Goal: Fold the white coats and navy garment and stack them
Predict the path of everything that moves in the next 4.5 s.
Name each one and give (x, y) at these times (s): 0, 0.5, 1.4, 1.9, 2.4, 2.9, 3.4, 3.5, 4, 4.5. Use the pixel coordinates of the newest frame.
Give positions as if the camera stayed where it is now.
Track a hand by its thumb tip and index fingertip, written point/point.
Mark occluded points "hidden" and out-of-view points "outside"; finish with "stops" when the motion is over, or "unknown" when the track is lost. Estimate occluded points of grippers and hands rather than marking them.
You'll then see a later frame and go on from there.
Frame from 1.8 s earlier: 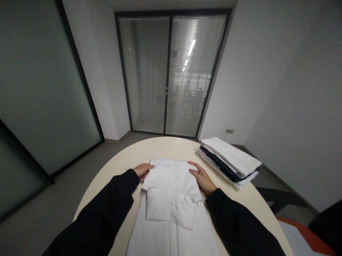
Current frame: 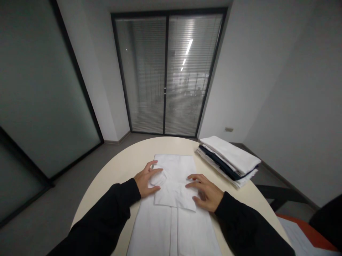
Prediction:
left hand: (157, 189)/(161, 172) (154, 181)/(166, 178) (162, 191)/(165, 181) (161, 181)/(163, 177) (160, 179)/(164, 172) (159, 177)/(163, 174) (157, 173)/(161, 175) (156, 175)/(161, 177) (164, 185)/(164, 180) (158, 185)/(160, 184)
right hand: (196, 199)/(186, 186) (197, 187)/(185, 185) (191, 192)/(190, 178) (191, 195)/(189, 184) (190, 187)/(189, 175) (197, 180)/(190, 173) (197, 181)/(192, 178) (196, 182)/(192, 179) (192, 184)/(191, 181) (196, 188)/(189, 185)

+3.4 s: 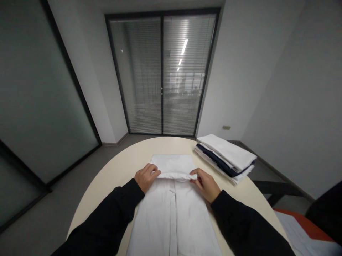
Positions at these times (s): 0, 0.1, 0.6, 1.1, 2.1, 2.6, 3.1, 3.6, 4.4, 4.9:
white coat: (172, 201) (172, 201) (173, 201) (173, 201) (173, 202) (173, 202) (173, 197) (173, 197) (174, 192) (174, 178)
left hand: (155, 173)/(160, 175) (155, 175)/(159, 176) (162, 185)/(163, 179) (157, 185)/(159, 184) (159, 186)/(151, 171) (154, 200)/(160, 179) (159, 185)/(161, 178) (157, 202)/(161, 194) (154, 206)/(159, 182) (159, 182)/(162, 178)
right hand: (195, 179)/(191, 177) (194, 180)/(191, 177) (190, 182)/(189, 179) (194, 186)/(187, 184) (197, 193)/(189, 187) (197, 191)/(190, 187) (194, 186)/(191, 183) (197, 204)/(197, 199) (197, 202)/(192, 193) (196, 186)/(191, 181)

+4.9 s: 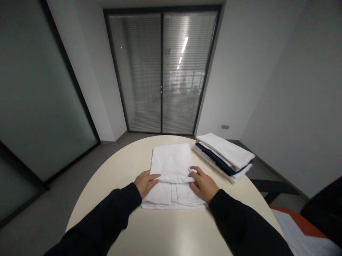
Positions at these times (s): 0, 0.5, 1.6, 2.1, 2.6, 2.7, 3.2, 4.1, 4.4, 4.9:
white coat: (172, 176) (173, 178) (173, 182) (173, 183) (173, 189) (173, 189) (174, 198) (175, 201) (175, 204) (176, 205)
left hand: (158, 180)/(160, 175) (155, 200)/(159, 192) (152, 212)/(152, 198) (156, 218)/(157, 206) (147, 166)/(150, 161) (147, 165)/(149, 154) (151, 167)/(155, 162) (153, 162)/(158, 159) (153, 164)/(158, 160) (155, 166)/(157, 160)
right hand: (194, 183)/(189, 179) (201, 203)/(196, 195) (200, 213)/(197, 200) (195, 214)/(193, 207) (195, 173)/(193, 172) (197, 169)/(193, 162) (197, 172)/(190, 163) (193, 167)/(193, 166) (192, 168)/(190, 163) (192, 166)/(188, 163)

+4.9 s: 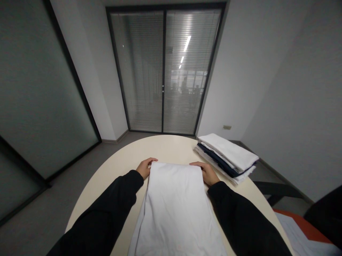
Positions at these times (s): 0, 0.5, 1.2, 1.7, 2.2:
left hand: (156, 168)/(158, 161) (153, 164)/(157, 163) (157, 178)/(166, 171) (169, 203)/(172, 174) (167, 209)/(171, 175)
right hand: (194, 169)/(190, 165) (195, 166)/(194, 167) (186, 183)/(181, 173) (178, 205)/(174, 175) (180, 211)/(175, 175)

